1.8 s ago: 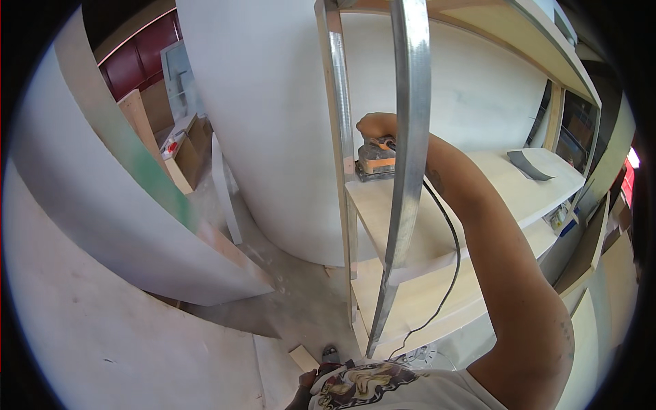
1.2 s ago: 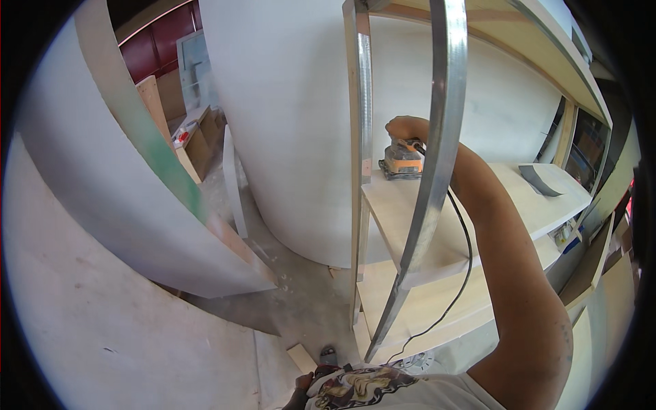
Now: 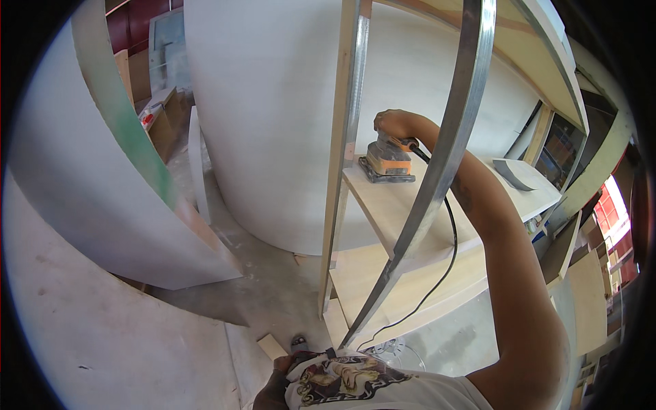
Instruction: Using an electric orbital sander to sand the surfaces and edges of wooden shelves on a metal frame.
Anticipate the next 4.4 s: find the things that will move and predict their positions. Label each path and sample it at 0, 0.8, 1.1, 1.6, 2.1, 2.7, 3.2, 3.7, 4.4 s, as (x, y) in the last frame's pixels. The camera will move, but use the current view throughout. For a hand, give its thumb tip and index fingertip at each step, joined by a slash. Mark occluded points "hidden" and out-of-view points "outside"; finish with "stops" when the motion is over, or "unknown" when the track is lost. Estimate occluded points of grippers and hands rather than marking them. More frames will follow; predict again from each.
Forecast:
orange and gray electric sander: (388, 158) (455, 189) (458, 192) (438, 201) (525, 243) (323, 304) (320, 67) (360, 48) (369, 15)
left hand: (298, 358)/(293, 360) (276, 348)/(275, 347) (278, 306)/(278, 305) (340, 232)/(342, 208) (451, 311)/(441, 240) (294, 343)/(266, 304) (321, 101)/(309, 38) (345, 62)/(373, 27) (348, 33)/outside
right hand: (383, 129)/(380, 128) (450, 170)/(450, 158) (460, 177)/(464, 170) (439, 190)/(426, 157) (506, 264)/(543, 222) (297, 372)/(292, 362) (364, 337)/(370, 305) (387, 381)/(391, 376) (388, 327)/(393, 318)

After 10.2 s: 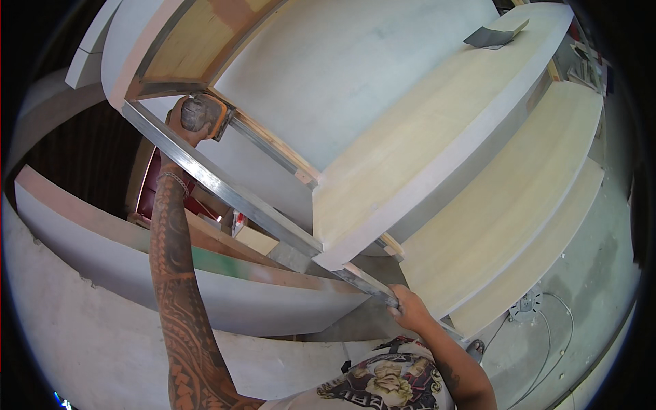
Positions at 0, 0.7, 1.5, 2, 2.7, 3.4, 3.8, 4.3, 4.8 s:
orange and gray electric sander: (205, 116) (206, 117) (202, 118) (223, 136) (208, 121) (199, 116) (203, 121) stops
left hand: (207, 125)/(187, 95) (211, 128)/(192, 97) (207, 128)/(186, 100) (222, 149)/(204, 118) (211, 129)/(183, 110) (201, 115)/(183, 120) (204, 121)/(175, 122) (203, 115)/(176, 117) (210, 120)/(180, 109)

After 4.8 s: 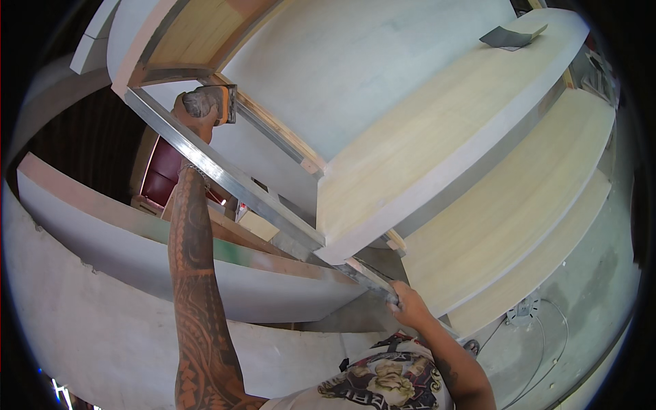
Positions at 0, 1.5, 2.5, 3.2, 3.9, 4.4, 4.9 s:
orange and gray electric sander: (211, 105) (301, 160) (296, 157) (304, 170) (295, 166) stops
left hand: (217, 106)/(186, 94) (303, 182)/(293, 148) (302, 173)/(286, 143) (307, 185)/(293, 155) (300, 183)/(283, 152) unknown

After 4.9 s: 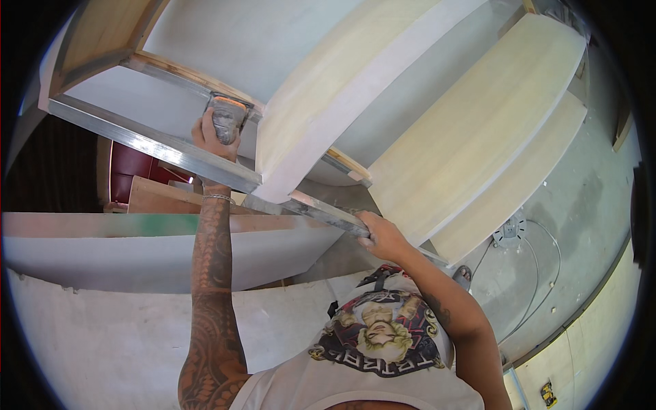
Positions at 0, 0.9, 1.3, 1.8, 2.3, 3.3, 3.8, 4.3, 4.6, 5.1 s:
left hand: (236, 132)/(211, 107) (239, 132)/(211, 110) (233, 125)/(205, 102) (228, 141)/(214, 113) (229, 134)/(229, 101) (221, 146)/(235, 117) (223, 146)/(244, 122) (227, 151)/(248, 124) (225, 153)/(242, 121) (227, 148)/(240, 117)

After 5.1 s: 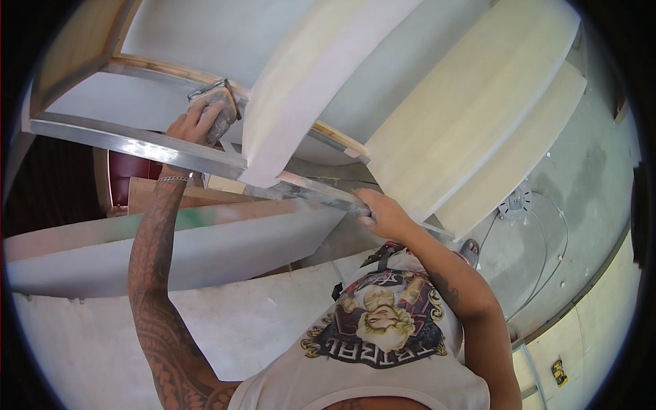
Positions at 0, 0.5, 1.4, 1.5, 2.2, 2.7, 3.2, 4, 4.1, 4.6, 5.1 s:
orange and gray electric sander: (215, 109) (192, 95) (213, 97) (194, 93) (197, 165) (269, 224) (307, 255) hidden hidden hidden (556, 170)
left hand: (213, 136)/(222, 102) (195, 115)/(180, 82) (221, 114)/(199, 84) (204, 106)/(175, 83) (191, 173)/(183, 180) (266, 241)/(256, 242) (328, 283)/(303, 275) (319, 254)/(296, 244) (334, 221)/(317, 212) (330, 162)/(309, 151) (316, 174)/(293, 161)
right hand: (360, 218)/(355, 196) (362, 217)/(356, 196) (364, 218)/(358, 199) (366, 217)/(361, 197) (375, 209)/(369, 194) (323, 271)/(299, 247) (352, 296)/(317, 263) unknown

